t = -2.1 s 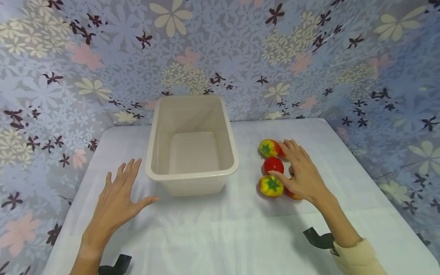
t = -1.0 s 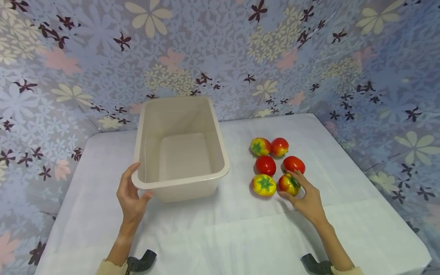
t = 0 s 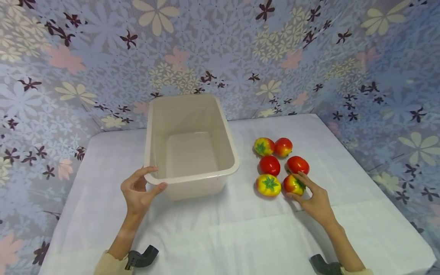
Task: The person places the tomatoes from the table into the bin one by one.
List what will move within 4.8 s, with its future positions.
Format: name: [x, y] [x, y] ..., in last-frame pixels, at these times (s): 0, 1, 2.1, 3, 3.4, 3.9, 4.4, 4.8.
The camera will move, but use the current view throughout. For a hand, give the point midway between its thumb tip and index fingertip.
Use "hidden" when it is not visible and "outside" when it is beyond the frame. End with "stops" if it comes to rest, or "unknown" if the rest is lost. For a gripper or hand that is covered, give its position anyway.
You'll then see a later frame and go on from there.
red and yellow tomato: [294, 185] [277, 160] [229, 137] [209, 136] stops
right hand: [295, 184] [282, 155] [237, 131] [229, 142] [249, 145] [269, 161] [274, 179] [272, 186]

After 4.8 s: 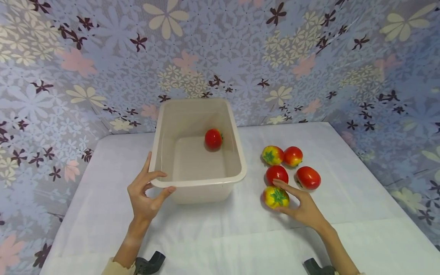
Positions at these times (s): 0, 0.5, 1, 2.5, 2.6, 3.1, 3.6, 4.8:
red and yellow tomato: [276, 198] [275, 198] [270, 183] [247, 149] [245, 149] [229, 150] [219, 151] [192, 161]
right hand: [279, 195] [277, 198] [275, 182] [254, 149] [252, 149] [236, 147] [225, 151] [248, 156]

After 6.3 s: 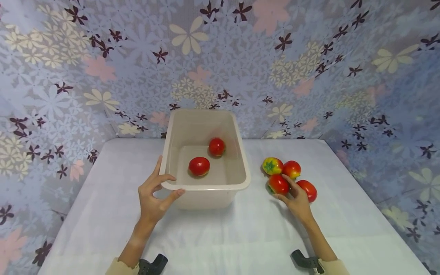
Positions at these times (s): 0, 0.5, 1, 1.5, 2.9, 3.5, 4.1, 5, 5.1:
red and yellow tomato: [278, 184] [283, 183] [284, 180] [284, 167] [255, 143] [248, 143] [238, 142] [232, 146] [233, 147]
right hand: [282, 184] [289, 183] [291, 182] [289, 169] [264, 143] [256, 141] [247, 140] [241, 145] [241, 146]

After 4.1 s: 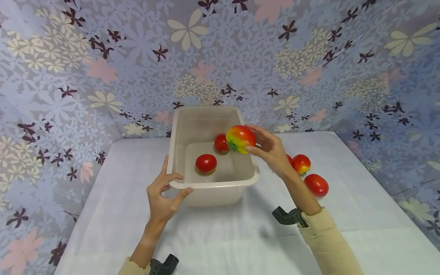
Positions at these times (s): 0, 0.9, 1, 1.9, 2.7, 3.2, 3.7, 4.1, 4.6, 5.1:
red and yellow tomato: [241, 139] [235, 143] [236, 144] [225, 177] stops
red and yellow tomato: [288, 160] [288, 160] [288, 160] [288, 160] [288, 160] [288, 160] [276, 161] [276, 159] [276, 159] [273, 154]
right hand: [251, 136] [246, 141] [245, 142] [250, 144] [272, 144] [284, 147] [285, 150] [280, 157] [281, 154] [281, 148]

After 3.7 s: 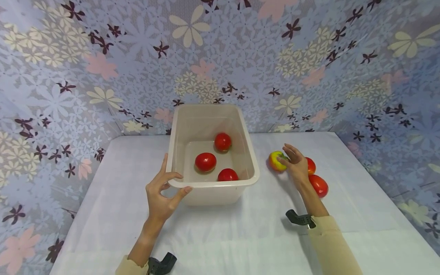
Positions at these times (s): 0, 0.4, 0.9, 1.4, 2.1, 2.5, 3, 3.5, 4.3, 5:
red and yellow tomato: [278, 161] [278, 160] [278, 159] [276, 154] [271, 147] [269, 142] [266, 136] [253, 136] [243, 138] [240, 141]
right hand: [286, 150] [281, 156] [282, 154] [282, 148] [278, 140] [275, 136] [274, 130] [263, 131] [251, 134] [249, 135]

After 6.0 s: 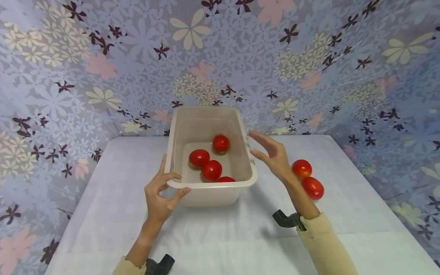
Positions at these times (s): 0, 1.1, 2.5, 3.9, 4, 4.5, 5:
red tomato with green stem: [313, 188] [313, 188] [311, 188] [312, 188] [311, 187] [307, 178] [301, 167]
right hand: [257, 142] [300, 161] [316, 180] [316, 181] [315, 180] [313, 173] [307, 161]

